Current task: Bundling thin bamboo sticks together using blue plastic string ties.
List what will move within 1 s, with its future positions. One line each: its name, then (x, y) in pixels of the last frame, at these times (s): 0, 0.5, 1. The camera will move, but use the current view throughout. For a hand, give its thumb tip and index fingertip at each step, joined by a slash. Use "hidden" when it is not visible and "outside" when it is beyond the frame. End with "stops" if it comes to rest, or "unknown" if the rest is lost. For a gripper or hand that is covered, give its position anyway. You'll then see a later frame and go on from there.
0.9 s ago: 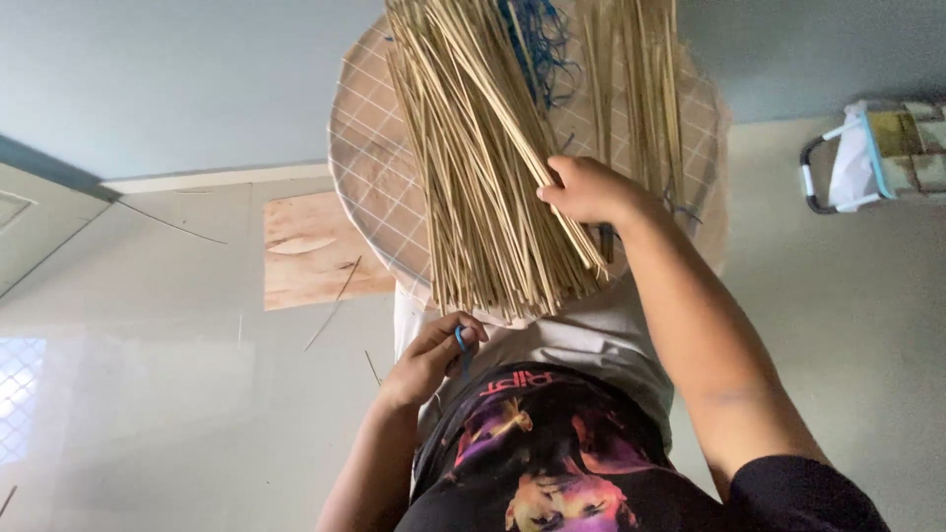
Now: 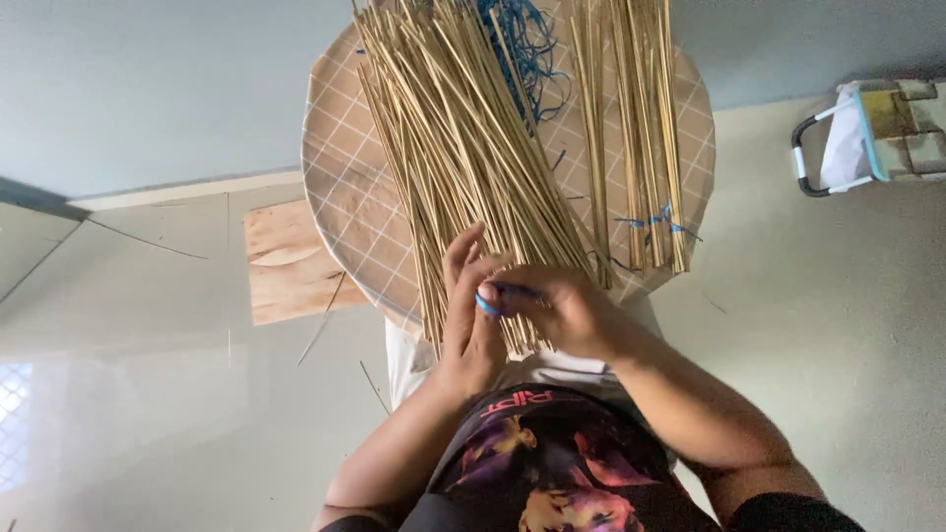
blue plastic string tie: (486, 303) (536, 26) hidden
left hand: (489, 290)/(517, 257) (382, 263)/(387, 237) (377, 248)/(396, 227)
right hand: (499, 303)/(477, 282) (547, 19)/(548, 2) (592, 164)/(615, 155)

